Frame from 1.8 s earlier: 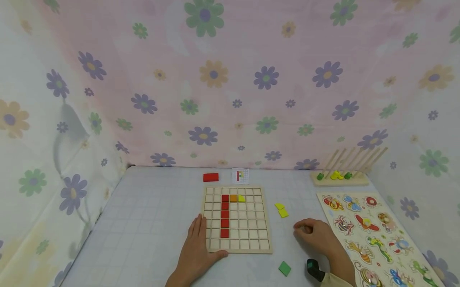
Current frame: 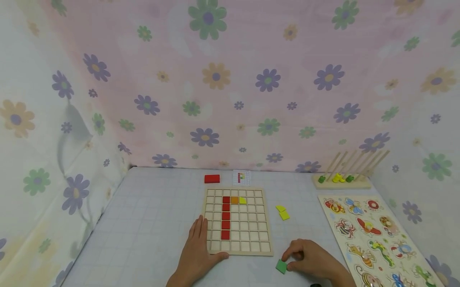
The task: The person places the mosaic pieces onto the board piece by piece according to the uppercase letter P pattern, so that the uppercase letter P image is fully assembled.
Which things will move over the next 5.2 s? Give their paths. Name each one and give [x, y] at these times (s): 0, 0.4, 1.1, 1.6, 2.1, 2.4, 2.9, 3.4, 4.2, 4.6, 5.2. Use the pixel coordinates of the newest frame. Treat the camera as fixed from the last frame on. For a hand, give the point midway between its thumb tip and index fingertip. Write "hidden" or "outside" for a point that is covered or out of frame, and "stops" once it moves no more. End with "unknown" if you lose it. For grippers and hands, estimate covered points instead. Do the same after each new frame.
green square tile: [282, 266] [282, 266] [278, 256] [280, 251] [279, 246] [273, 241] [262, 233] [246, 219] [236, 215] stops
right hand: [288, 266] [285, 266] [284, 261] [285, 257] [283, 250] [278, 246] [267, 236] [252, 223] [241, 218] stops

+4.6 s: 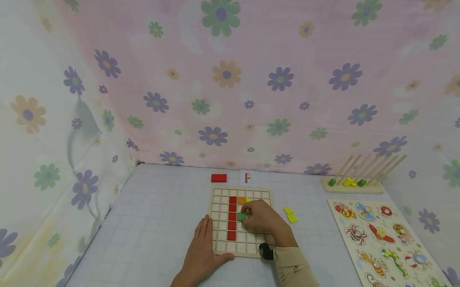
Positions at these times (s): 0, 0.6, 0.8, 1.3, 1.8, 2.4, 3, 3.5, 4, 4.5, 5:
right hand: [248, 220] [245, 219] [244, 220] [247, 216] [268, 211] [289, 209] [290, 213] stops

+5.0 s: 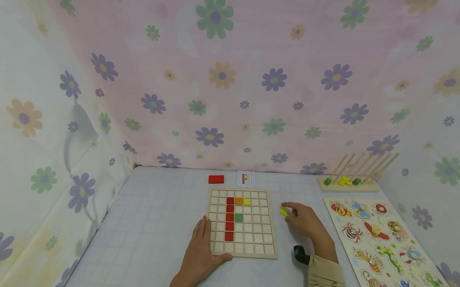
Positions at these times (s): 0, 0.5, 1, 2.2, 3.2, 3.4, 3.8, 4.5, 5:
yellow quarter-circle tile: [284, 211] [284, 212] [282, 213] [280, 211] [254, 214] [250, 215] stops
right hand: [288, 213] [290, 212] [286, 215] [281, 215] [254, 219] [250, 220] stops

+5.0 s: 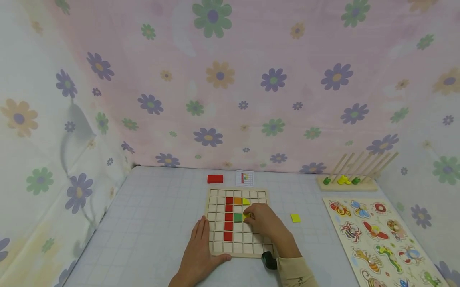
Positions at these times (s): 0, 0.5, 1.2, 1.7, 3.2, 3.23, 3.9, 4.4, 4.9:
yellow square tile: [295, 218] [295, 218] [295, 218] [295, 218] [296, 218] [296, 218] [294, 216] [293, 214] [285, 212]
right hand: [247, 220] [247, 219] [248, 219] [253, 215] [302, 220] [302, 220] [301, 220] [299, 219] [291, 217]

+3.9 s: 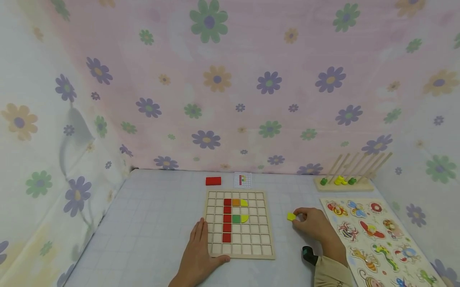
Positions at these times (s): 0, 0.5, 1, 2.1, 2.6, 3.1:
yellow square tile: [291, 216] [290, 215] [282, 213] [259, 209] [249, 209] [245, 209]
right hand: [298, 221] [296, 220] [288, 217] [266, 212] [255, 213] [252, 211]

